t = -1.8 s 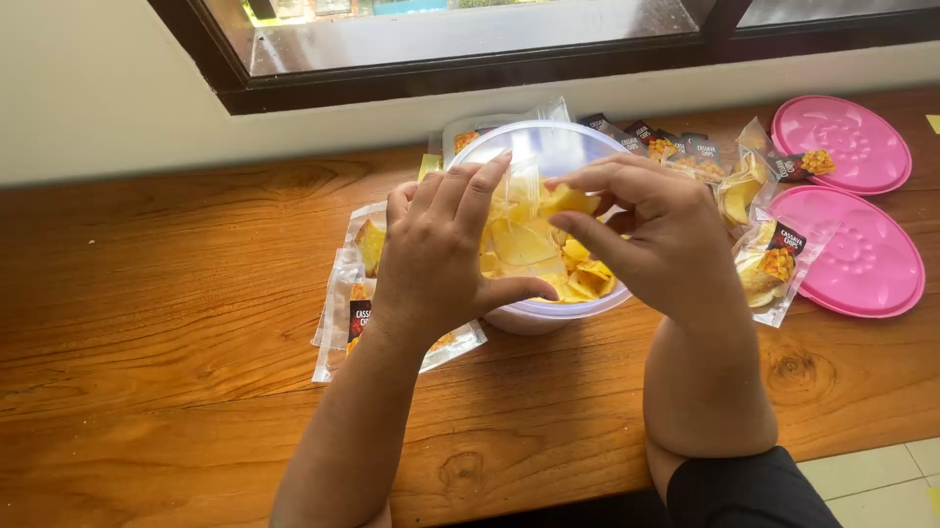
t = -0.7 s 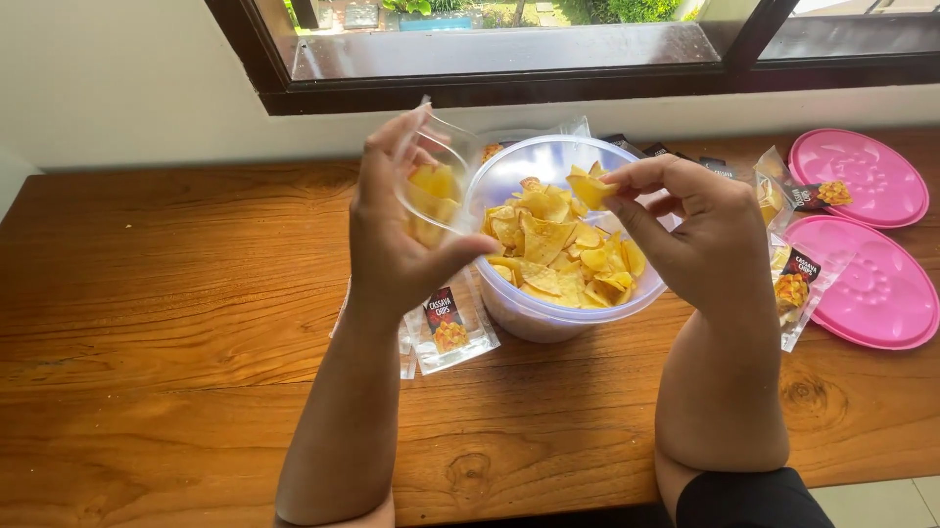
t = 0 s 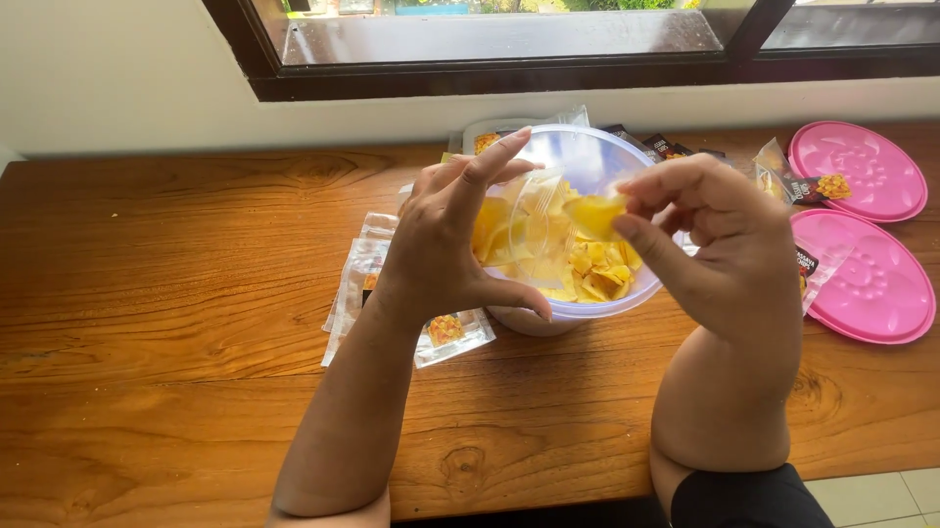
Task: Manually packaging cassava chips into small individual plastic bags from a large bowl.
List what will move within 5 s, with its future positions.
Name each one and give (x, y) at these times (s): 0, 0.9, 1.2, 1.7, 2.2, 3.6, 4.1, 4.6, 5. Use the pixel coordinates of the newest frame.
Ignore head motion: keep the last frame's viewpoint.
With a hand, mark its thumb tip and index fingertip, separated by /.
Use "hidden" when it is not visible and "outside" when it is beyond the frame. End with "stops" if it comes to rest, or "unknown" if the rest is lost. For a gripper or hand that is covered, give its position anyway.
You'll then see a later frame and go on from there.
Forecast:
clear plastic chip bag: (499, 227) (488, 195) (483, 215) (487, 276) (490, 269) (481, 278) (482, 289) (483, 291) (485, 298)
left hand: (552, 324)/(518, 142) (557, 236)/(463, 114) (475, 191)/(466, 119) (503, 221)/(503, 221) (495, 205)/(494, 214) (504, 225)/(508, 210) (475, 230)/(501, 229) (490, 223)/(511, 219) (507, 235)/(525, 225)
right hand: (620, 221)/(630, 193) (540, 234)/(541, 187) (558, 210)/(551, 176) (538, 307)/(519, 294) (539, 292)/(528, 270) (539, 235)/(543, 227) (529, 246)/(541, 253) (530, 237)/(535, 241) (525, 244)/(528, 246)

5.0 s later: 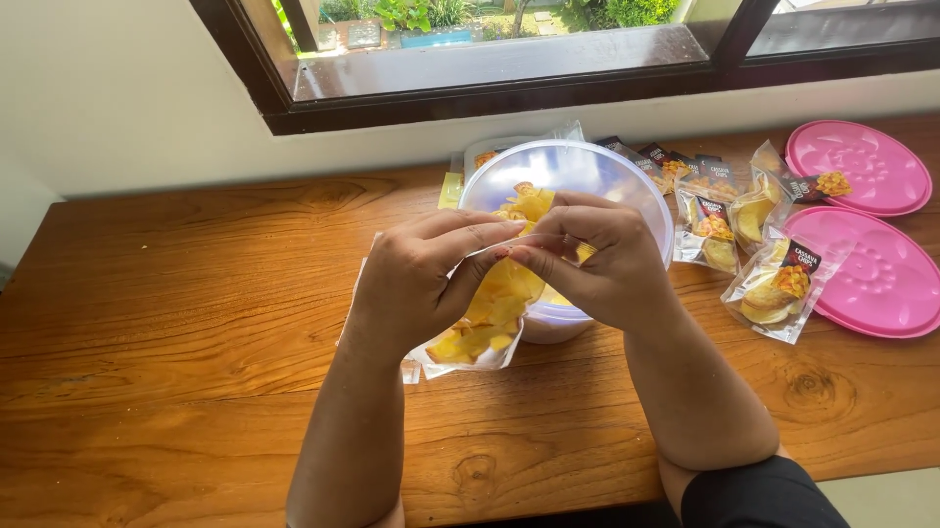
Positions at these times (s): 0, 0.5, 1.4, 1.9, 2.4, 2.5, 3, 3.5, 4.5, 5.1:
clear plastic chip bag: (485, 305) (488, 295) (802, 135) (713, 192) (681, 218) (674, 233) (670, 298) stops
clear plastic chip bag: (456, 340) (456, 340) (456, 340) (456, 340) (456, 340) (456, 340) (455, 332) (513, 237) (461, 222) (446, 199)
left hand: (499, 243)/(516, 233) (480, 234)/(502, 233) (449, 227)/(437, 216) (458, 257)/(438, 245) (453, 259)/(437, 248) (454, 256)/(429, 246) (452, 254)/(431, 240) (462, 240)/(456, 245) (515, 271)/(486, 290) (524, 261)/(509, 283)
right hand: (520, 253)/(523, 254) (539, 243)/(544, 248) (753, 172)/(808, 111) (703, 209)/(707, 160) (659, 198)/(673, 154) (647, 200)/(659, 155) (692, 177)/(717, 98) (547, 286)/(545, 208) (517, 302)/(504, 265) (518, 256)/(502, 237)

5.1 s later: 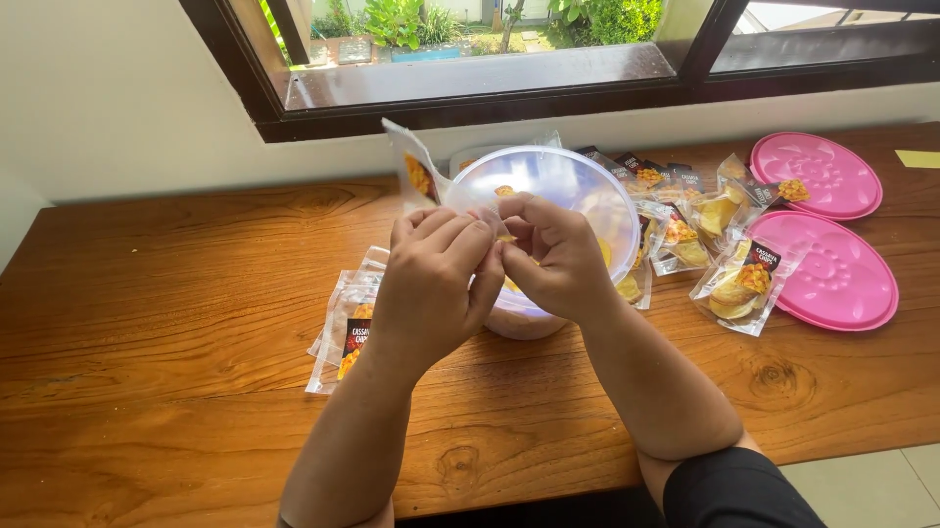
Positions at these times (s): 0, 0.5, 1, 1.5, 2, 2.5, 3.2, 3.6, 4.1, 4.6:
clear plastic chip bag: (429, 179) (439, 187) (447, 167) (458, 153) (488, 138) (476, 174) (468, 200) (485, 206) (476, 224) (455, 217)
left hand: (502, 244)/(489, 265) (482, 245)/(471, 269) (471, 235)/(468, 253) (518, 247)/(510, 253) (523, 243)/(515, 250) (500, 274)/(467, 164) (427, 197)/(448, 155) (452, 190)/(471, 159) (465, 210)/(453, 165) (516, 247)/(477, 163)
right hand: (499, 245)/(484, 227) (488, 233)/(508, 260) (508, 209)/(504, 236) (516, 219)/(520, 189) (517, 205)/(505, 161) (525, 235)/(515, 181) (517, 231)/(483, 199) (500, 251)/(501, 205) (513, 250)/(505, 206) (554, 208)/(551, 211)

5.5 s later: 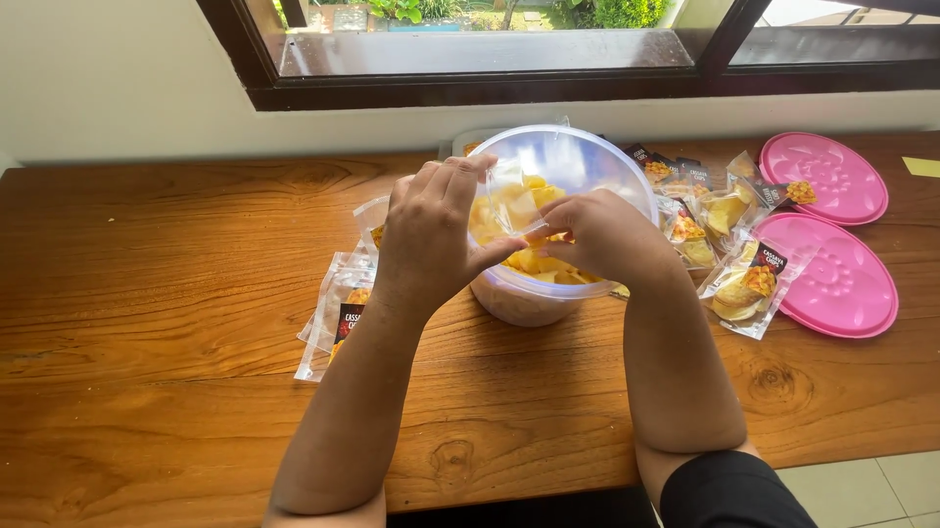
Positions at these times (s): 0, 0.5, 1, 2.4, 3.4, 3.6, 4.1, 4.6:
clear plastic chip bag: (477, 213) (475, 209) (478, 207) (487, 202) (497, 216) (490, 215) (487, 216) (495, 216)
pinch of yellow cassava chips: hidden (582, 160) (561, 187) hidden hidden hidden hidden hidden
pinch of yellow cassava chips: hidden hidden hidden hidden hidden (580, 225) (573, 184) (548, 197)
left hand: (518, 240)/(491, 161) (522, 241)/(488, 156) (528, 243)/(492, 154) (551, 242)/(505, 149) (568, 250)/(511, 157) (555, 243)/(497, 150) (561, 250)/(507, 152) (562, 254)/(513, 157)
right hand: (543, 250)/(531, 233) (622, 148)/(614, 138) (590, 160)/(580, 156) (557, 185)/(524, 191) (550, 288)/(560, 266) (558, 235)/(580, 234) (574, 203)/(577, 174) (555, 222)/(573, 162)

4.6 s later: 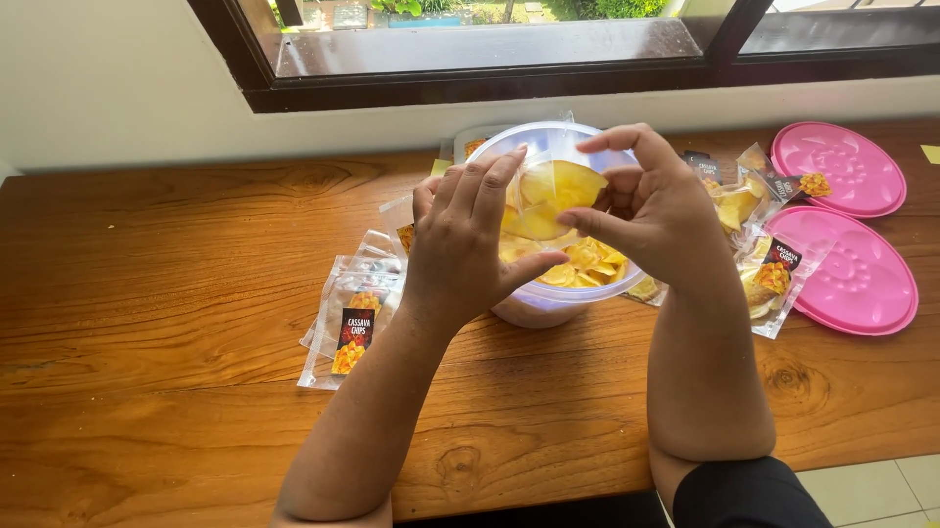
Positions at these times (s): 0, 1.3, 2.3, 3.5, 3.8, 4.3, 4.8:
clear plastic chip bag: (499, 217) (367, 208) (468, 253) (446, 229) (449, 223) (470, 228) (470, 234)
large translucent bowl of chips: (552, 223) (562, 224) (582, 256) (534, 242) (540, 244) (540, 244) (558, 244)
left hand: (569, 256)/(517, 155) (313, 238)/(372, 99) (510, 297)/(498, 203) (489, 262)/(445, 186) (516, 263)/(472, 152) (530, 263)/(491, 158) (536, 260)/(494, 163)
right hand: (562, 223)/(580, 160) (547, 298)/(518, 232) (535, 318)/(522, 279) (527, 222)/(520, 218) (545, 201)/(567, 160) (560, 209)/(554, 215) (573, 286)/(513, 323)

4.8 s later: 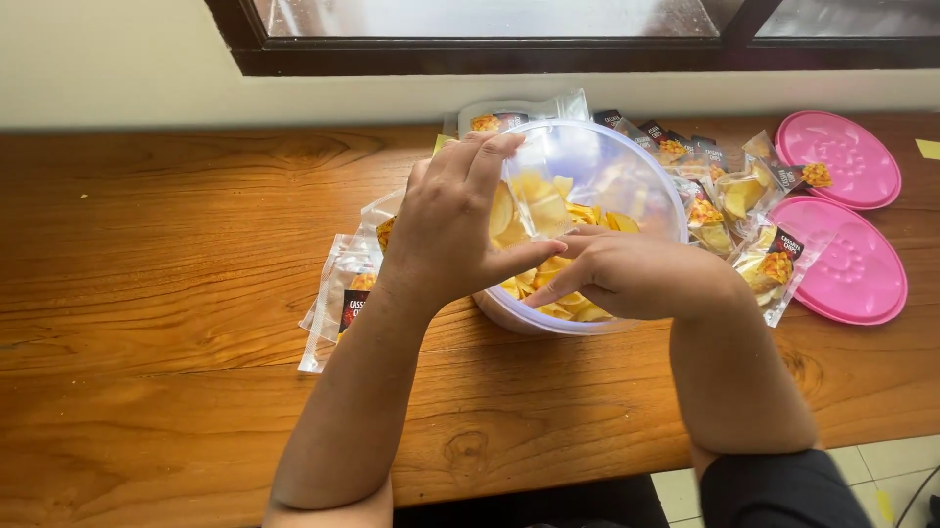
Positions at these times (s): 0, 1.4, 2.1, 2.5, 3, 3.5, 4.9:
clear plastic chip bag: (492, 217) (494, 220) (505, 226) (503, 222) (506, 226) (514, 227) (378, 186)
pinch of yellow cassava chips: hidden (601, 174) (555, 207) (545, 206) hidden hidden hidden
left hand: (561, 246)/(520, 142) (565, 254)/(522, 145) (571, 266)/(535, 154) (571, 266)/(535, 153) (569, 272)/(541, 156) (577, 278)/(556, 167) (425, 247)/(382, 70)
right hand: (589, 272)/(526, 309) (613, 155)/(640, 129) (572, 184)/(566, 175) (575, 194)/(567, 190) (606, 200)/(567, 209) (578, 250)/(531, 218) (589, 229)/(587, 212)

